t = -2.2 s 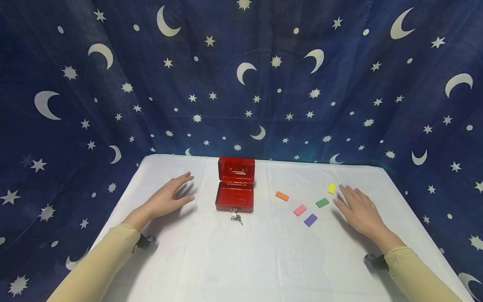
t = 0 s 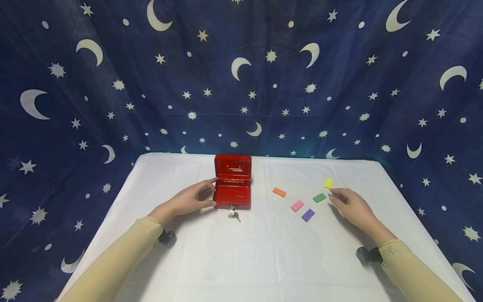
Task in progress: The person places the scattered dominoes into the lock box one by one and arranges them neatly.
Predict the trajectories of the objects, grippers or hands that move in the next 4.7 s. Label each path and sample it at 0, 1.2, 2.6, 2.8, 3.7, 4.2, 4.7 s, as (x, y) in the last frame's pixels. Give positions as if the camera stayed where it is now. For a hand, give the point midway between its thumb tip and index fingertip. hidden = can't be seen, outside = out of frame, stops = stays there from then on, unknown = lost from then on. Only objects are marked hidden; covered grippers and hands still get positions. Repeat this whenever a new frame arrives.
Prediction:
right hand: (334, 194) (338, 187) (334, 185) stops

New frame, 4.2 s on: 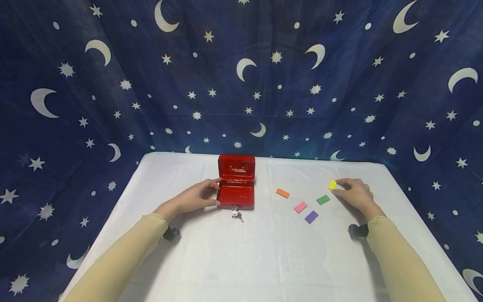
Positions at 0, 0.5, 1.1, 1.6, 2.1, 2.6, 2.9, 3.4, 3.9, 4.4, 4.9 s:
yellow domino: (333, 185) (333, 185) (334, 184) (326, 179) (307, 179) (290, 184) (279, 186) (262, 188) (244, 189) (234, 189) (228, 189)
right hand: (338, 187) (338, 187) (340, 187) (331, 181) (312, 181) (294, 186) (282, 188) (265, 190) (247, 191) (237, 191) (232, 191)

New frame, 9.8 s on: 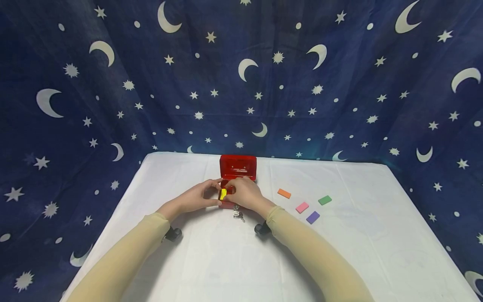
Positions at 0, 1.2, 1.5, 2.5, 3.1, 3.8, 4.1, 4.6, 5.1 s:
right hand: (227, 195) (293, 186) (309, 189) (330, 202) stops

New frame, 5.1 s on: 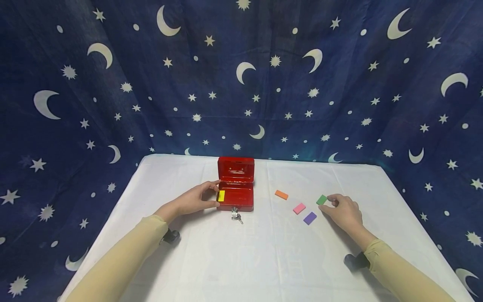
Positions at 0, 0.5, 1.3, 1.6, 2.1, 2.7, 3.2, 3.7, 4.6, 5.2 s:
green domino: (321, 200) (321, 200) (320, 200) (314, 194) (299, 192) (279, 190) (267, 190) (256, 188) (241, 189) (233, 190)
right hand: (329, 205) (328, 204) (327, 203) (320, 197) (304, 194) (284, 193) (272, 192) (260, 190) (245, 191) (237, 193)

